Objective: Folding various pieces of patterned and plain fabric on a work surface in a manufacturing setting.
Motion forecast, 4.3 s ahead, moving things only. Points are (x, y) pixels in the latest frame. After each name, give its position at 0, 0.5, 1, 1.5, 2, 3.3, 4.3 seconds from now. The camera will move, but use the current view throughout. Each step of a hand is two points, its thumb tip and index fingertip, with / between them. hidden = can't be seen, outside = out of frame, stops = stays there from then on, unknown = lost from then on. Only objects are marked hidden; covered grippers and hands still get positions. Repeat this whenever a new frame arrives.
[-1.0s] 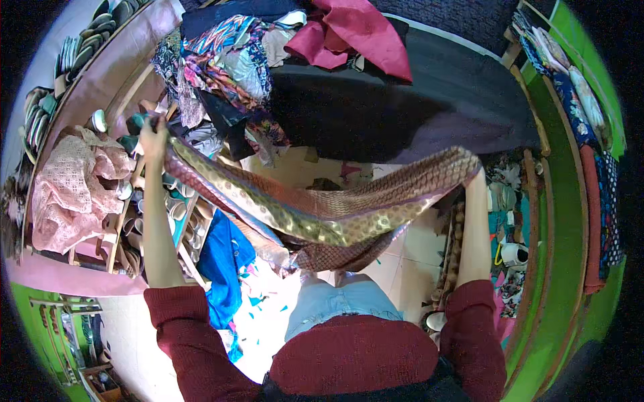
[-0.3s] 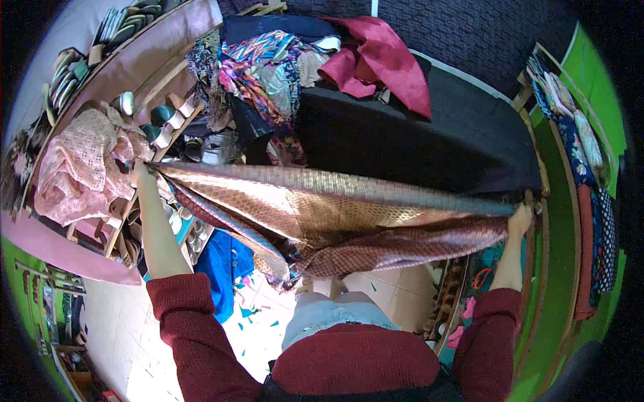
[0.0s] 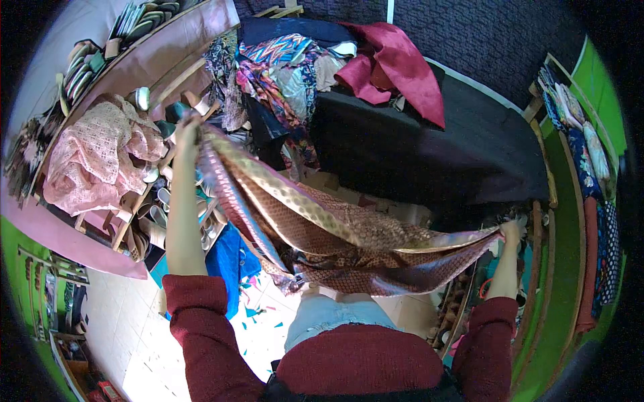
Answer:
brown and gold patterned fabric: (332, 239) (340, 242) (343, 231) (362, 258) (356, 247) (342, 248) (323, 217)
left hand: (197, 116)/(196, 113) (255, 116)/(252, 107) (169, 133)/(162, 129) (388, 243)/(379, 226) (332, 212)/(327, 205) (346, 207)/(342, 186) (243, 178)/(251, 168)
right hand: (504, 226)/(506, 230) (459, 206)/(460, 206) (504, 223)/(506, 220) (408, 206)/(416, 203) (386, 219)/(387, 199) (353, 204)/(361, 175) (414, 198)/(420, 198)

